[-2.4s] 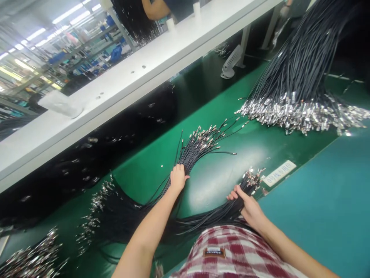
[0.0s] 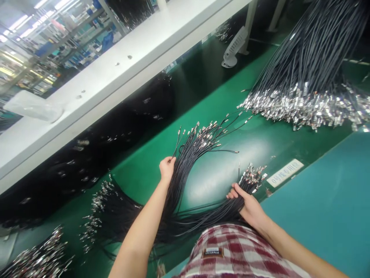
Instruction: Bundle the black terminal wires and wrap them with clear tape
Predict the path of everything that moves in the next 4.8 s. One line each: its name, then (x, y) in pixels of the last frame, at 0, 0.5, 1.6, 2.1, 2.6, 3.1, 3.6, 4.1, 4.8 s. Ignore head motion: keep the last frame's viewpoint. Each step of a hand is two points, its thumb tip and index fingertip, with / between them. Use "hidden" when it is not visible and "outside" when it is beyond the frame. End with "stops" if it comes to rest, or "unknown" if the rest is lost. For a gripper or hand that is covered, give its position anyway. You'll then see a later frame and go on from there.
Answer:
bundle of black terminal wires: (211, 215) (230, 219) (215, 220) (221, 219) (223, 219) (212, 218) (214, 220) (214, 227) (213, 264)
left hand: (174, 157)/(175, 159) (229, 201)/(225, 209) (170, 159)/(171, 162) (208, 194)/(210, 199) (213, 217)/(210, 222) (181, 171)/(178, 168) (175, 193)/(174, 187) (168, 191)/(169, 193) (184, 205)/(180, 196)
right hand: (234, 184)/(233, 187) (238, 192)/(232, 193) (236, 189)/(235, 193) (240, 194)/(234, 187) (241, 192)/(234, 192) (235, 190)/(235, 186) (236, 192)/(236, 189) (239, 198)/(239, 196) (248, 251)/(245, 250)

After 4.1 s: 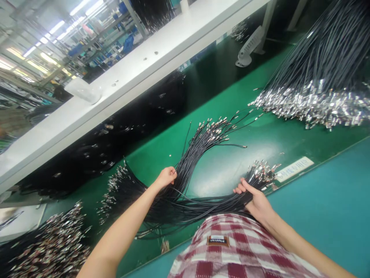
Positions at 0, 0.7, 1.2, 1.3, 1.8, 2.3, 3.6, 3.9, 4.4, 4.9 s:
bundle of black terminal wires: (217, 205) (214, 225) (220, 223) (221, 219) (228, 206) (227, 202) (235, 209) (222, 207) (223, 206) (227, 203)
left hand: (176, 176)/(176, 177) (189, 190)/(186, 182) (216, 182)/(210, 174) (221, 170)/(216, 163) (236, 176)/(239, 175) (220, 155)/(220, 151) (243, 198)/(242, 185) (189, 189)/(189, 185) (206, 185)/(202, 182) (236, 166)/(237, 170)
right hand: (242, 181)/(242, 182) (246, 216)/(243, 219) (246, 206)/(247, 211) (246, 204)/(247, 209) (250, 185)/(246, 188) (250, 183)/(247, 186) (250, 189)/(248, 190) (248, 185)/(250, 190) (247, 184)/(250, 190) (248, 182)/(248, 186)

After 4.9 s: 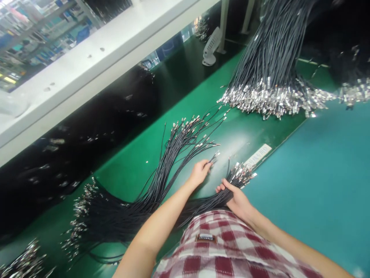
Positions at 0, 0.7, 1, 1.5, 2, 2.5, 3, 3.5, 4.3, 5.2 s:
bundle of black terminal wires: (205, 204) (194, 228) (187, 232) (193, 225) (192, 220) (191, 221) (196, 211) (188, 220) (194, 210) (209, 206)
left hand: (210, 165)/(212, 169) (176, 194)/(176, 188) (162, 226)/(153, 242) (159, 218)/(160, 221) (169, 185)/(171, 184) (162, 185)/(160, 184) (202, 184)/(203, 188) (212, 193)/(219, 194) (178, 172)/(177, 174) (207, 193)/(203, 203)
right hand: (222, 179)/(222, 182) (222, 204)/(224, 213) (211, 215)/(217, 222) (217, 194)/(221, 201) (216, 191)/(220, 197) (216, 189)/(220, 195) (215, 182)/(214, 179) (216, 183)/(214, 180) (217, 179)/(217, 182) (221, 181)/(218, 181)

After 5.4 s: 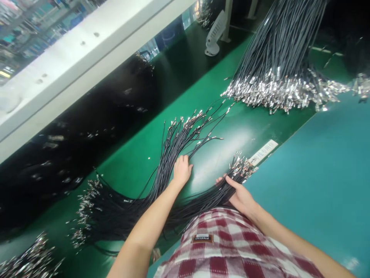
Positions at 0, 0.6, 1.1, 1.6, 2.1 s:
bundle of black terminal wires: (202, 202) (202, 199) (202, 200) (202, 205) (202, 214)
left hand: (191, 165)/(190, 160) (187, 163)/(188, 163) (188, 160)/(187, 162) (198, 180)/(201, 180) (192, 206)/(198, 200)
right hand: (226, 177)/(225, 177) (221, 174)/(222, 173) (223, 172)/(222, 173) (217, 177)/(215, 170) (219, 184)/(220, 176)

